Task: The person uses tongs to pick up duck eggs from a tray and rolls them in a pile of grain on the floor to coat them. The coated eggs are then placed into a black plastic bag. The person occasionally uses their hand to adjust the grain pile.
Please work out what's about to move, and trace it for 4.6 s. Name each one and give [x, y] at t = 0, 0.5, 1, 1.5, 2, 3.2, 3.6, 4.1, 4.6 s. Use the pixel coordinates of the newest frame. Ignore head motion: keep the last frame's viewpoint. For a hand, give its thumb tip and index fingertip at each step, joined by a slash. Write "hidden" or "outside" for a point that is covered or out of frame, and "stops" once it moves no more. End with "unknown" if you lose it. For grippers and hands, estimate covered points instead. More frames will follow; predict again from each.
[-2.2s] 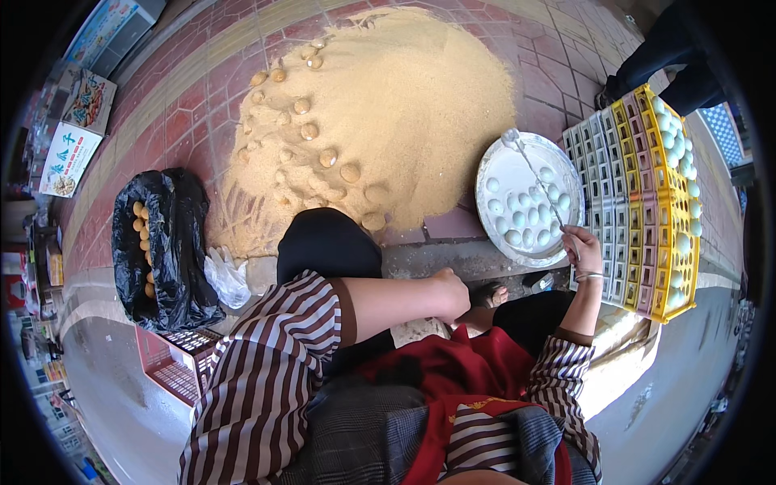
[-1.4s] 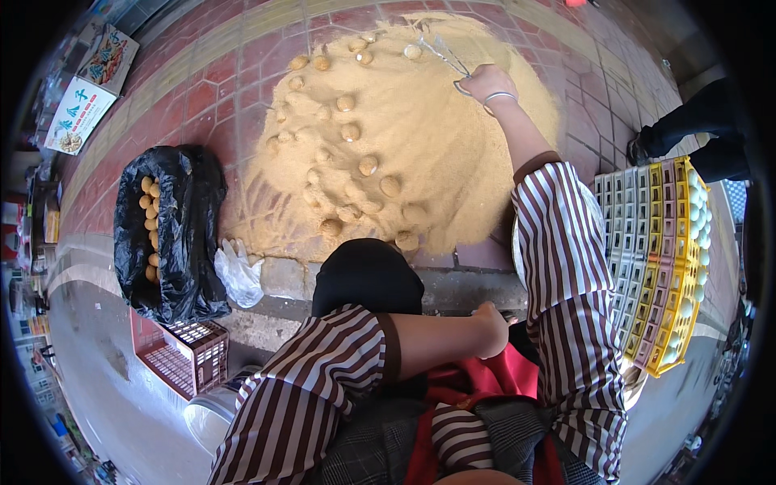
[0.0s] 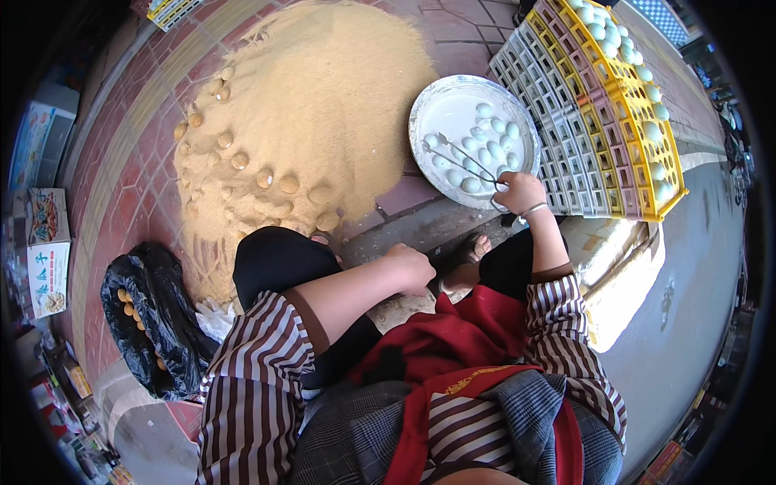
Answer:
metal tongs: [467, 162] [469, 155] [467, 154] [473, 152] [464, 146] [461, 142] [478, 138] [477, 139] [465, 138]
duck egg: [432, 142] [436, 136] [437, 135] [437, 129] [438, 123] [433, 120] [449, 115] [457, 117] [439, 115]
right hand: [499, 196]/[501, 184] [500, 192]/[503, 179] [491, 190]/[494, 180] [497, 190]/[501, 178] [486, 185]/[491, 178] [483, 177]/[487, 169] [502, 176]/[506, 166] [493, 171]/[499, 163] [488, 177]/[493, 166]

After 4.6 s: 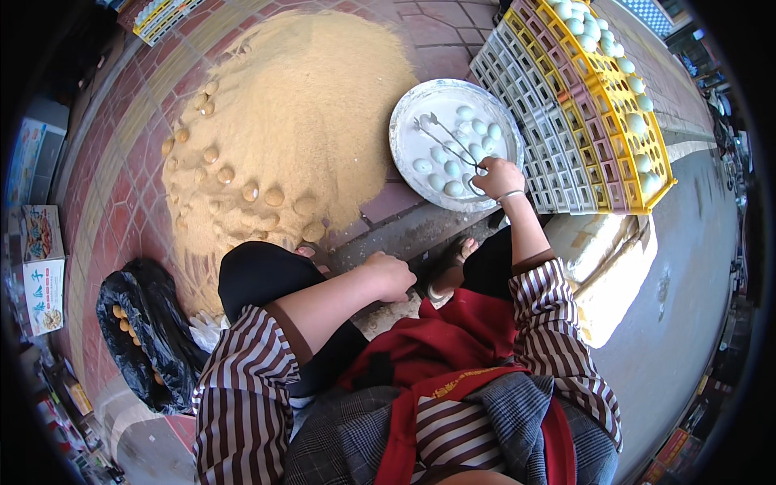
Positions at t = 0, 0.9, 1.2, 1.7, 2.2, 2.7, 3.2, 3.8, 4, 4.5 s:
metal tongs: [451, 143] [482, 138] [491, 146] [486, 148] [488, 151] [457, 146] [269, 120] [267, 120] [382, 138] [475, 165]
duck egg: [424, 121] [452, 109] [466, 121] [464, 126] [464, 129] [415, 114] [239, 114] [195, 148] stops
left hand: [401, 303]/[400, 287] [402, 300]/[400, 285] [402, 300]/[399, 285] [402, 300]/[400, 285] [401, 298]/[399, 284] [402, 299]/[400, 285] [411, 310]/[411, 297] [398, 294]/[399, 286] [391, 296]/[390, 283] [376, 294]/[372, 286]
right hand: [476, 181]/[481, 170] [509, 176]/[510, 169] [514, 184]/[518, 177] [509, 180]/[513, 174] [510, 184]/[513, 179] [502, 188]/[499, 182] [307, 132]/[313, 125] [317, 147]/[318, 133] [432, 186]/[430, 172] [498, 207]/[497, 203]

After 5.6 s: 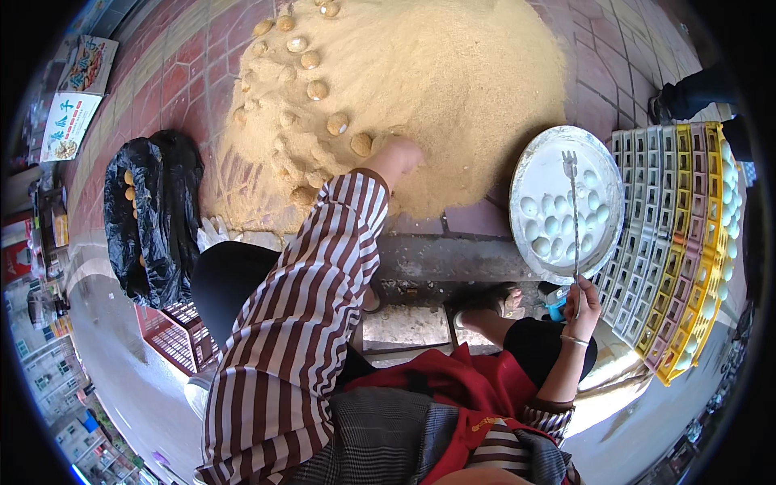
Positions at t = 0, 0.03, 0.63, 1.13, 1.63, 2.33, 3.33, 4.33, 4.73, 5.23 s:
metal tongs: [575, 218] [575, 219] [578, 216] [573, 210] [583, 208] [579, 200] [578, 237] [559, 248] [574, 231] [568, 213]
duck egg: hidden hidden hidden hidden hidden hidden [556, 215] [556, 216] [570, 193] [562, 180]
left hand: [407, 169]/[411, 166] [403, 166]/[407, 164] [407, 154]/[416, 149] [403, 134]/[406, 132] [344, 95]/[338, 89] [390, 36]/[384, 48] [450, 280]/[471, 253] [442, 292]/[456, 268] [440, 300]/[453, 278] [438, 295]/[449, 273]
right hand: [578, 287]/[577, 276] [579, 287]/[578, 276] [577, 283]/[579, 273] [577, 280]/[578, 269] [582, 280]/[585, 271] [580, 276]/[582, 266] [570, 285]/[575, 277] [553, 292]/[561, 283] [567, 278]/[575, 267] [566, 261]/[573, 251]

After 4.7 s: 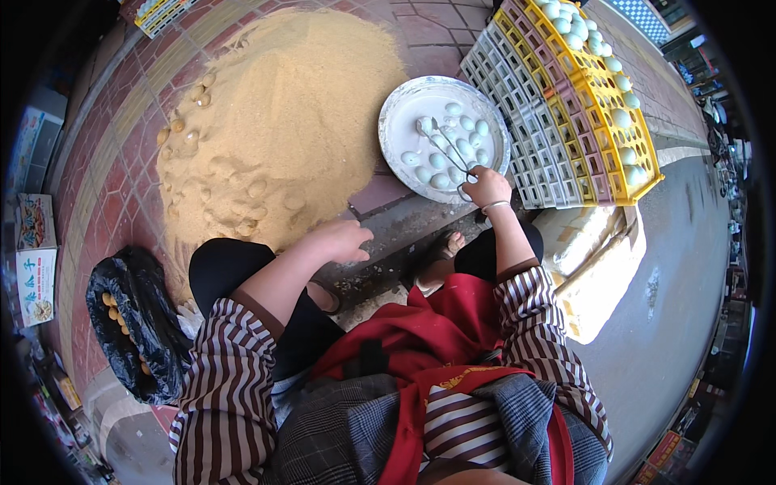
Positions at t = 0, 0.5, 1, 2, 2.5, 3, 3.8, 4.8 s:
metal tongs: [449, 149] [435, 140] [434, 141] [457, 135] [474, 150] [428, 136] [430, 133] [449, 147]
duck egg: [424, 125] [412, 120] [409, 122] [427, 105] [451, 125] [379, 104] [270, 176] [270, 176]
right hand: [467, 186]/[471, 176] [457, 175]/[461, 165] [456, 177]/[458, 166] [480, 173]/[483, 164] [498, 181]/[502, 174] [472, 177]/[469, 165] [468, 179]/[470, 165] [471, 181]/[475, 170]

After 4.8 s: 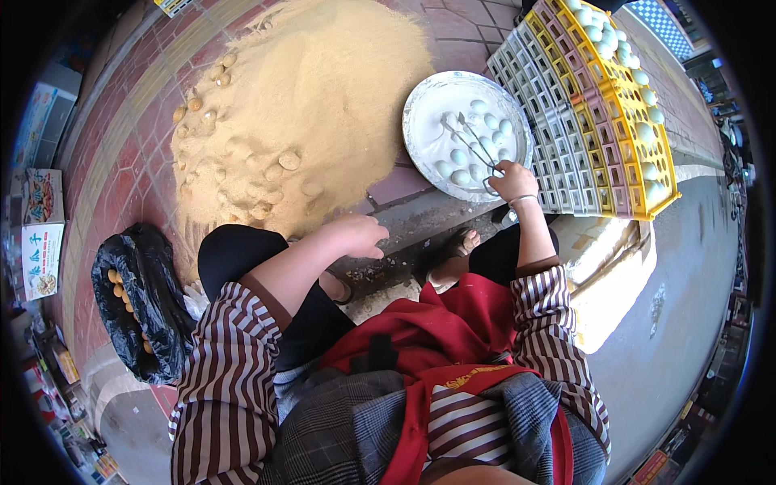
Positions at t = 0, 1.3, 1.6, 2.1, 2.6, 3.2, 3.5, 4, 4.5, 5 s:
metal tongs: [474, 144] [462, 141] [463, 144] [486, 135] [497, 146] [494, 157] [501, 144] [482, 139] [319, 109] [432, 105]
duck egg: [450, 120] [431, 121] [435, 122] [460, 106] [475, 121] [470, 133] [479, 118] [442, 107] [289, 96] [263, 146]
right hand: [493, 181]/[498, 170] [490, 182]/[491, 169] [487, 178]/[488, 166] [507, 177]/[511, 166] [514, 182]/[519, 174] [516, 192]/[520, 183] [524, 184]/[527, 176] [518, 181]/[515, 172] [358, 137]/[360, 120] [471, 152]/[472, 136]

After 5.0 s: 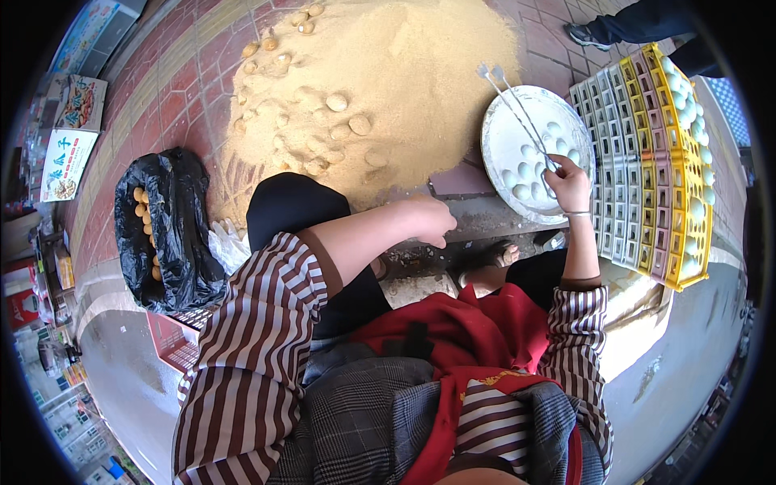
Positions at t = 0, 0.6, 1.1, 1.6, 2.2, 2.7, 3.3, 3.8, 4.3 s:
metal tongs: [521, 116] [559, 164] [549, 156] [551, 156] [549, 155] [549, 157] [565, 174] [556, 172] [563, 172]
duck egg: [544, 139] [544, 139] [535, 134] [528, 129] [527, 129] [531, 126] [547, 145] [538, 145] [541, 140]
right hand: [545, 173]/[549, 158] [571, 195]/[576, 193] [567, 192]/[570, 187] [565, 190]/[569, 185] [562, 191]/[568, 185] [563, 195]/[567, 186] [579, 212]/[584, 204] [573, 210]/[577, 203] [581, 212]/[584, 204]

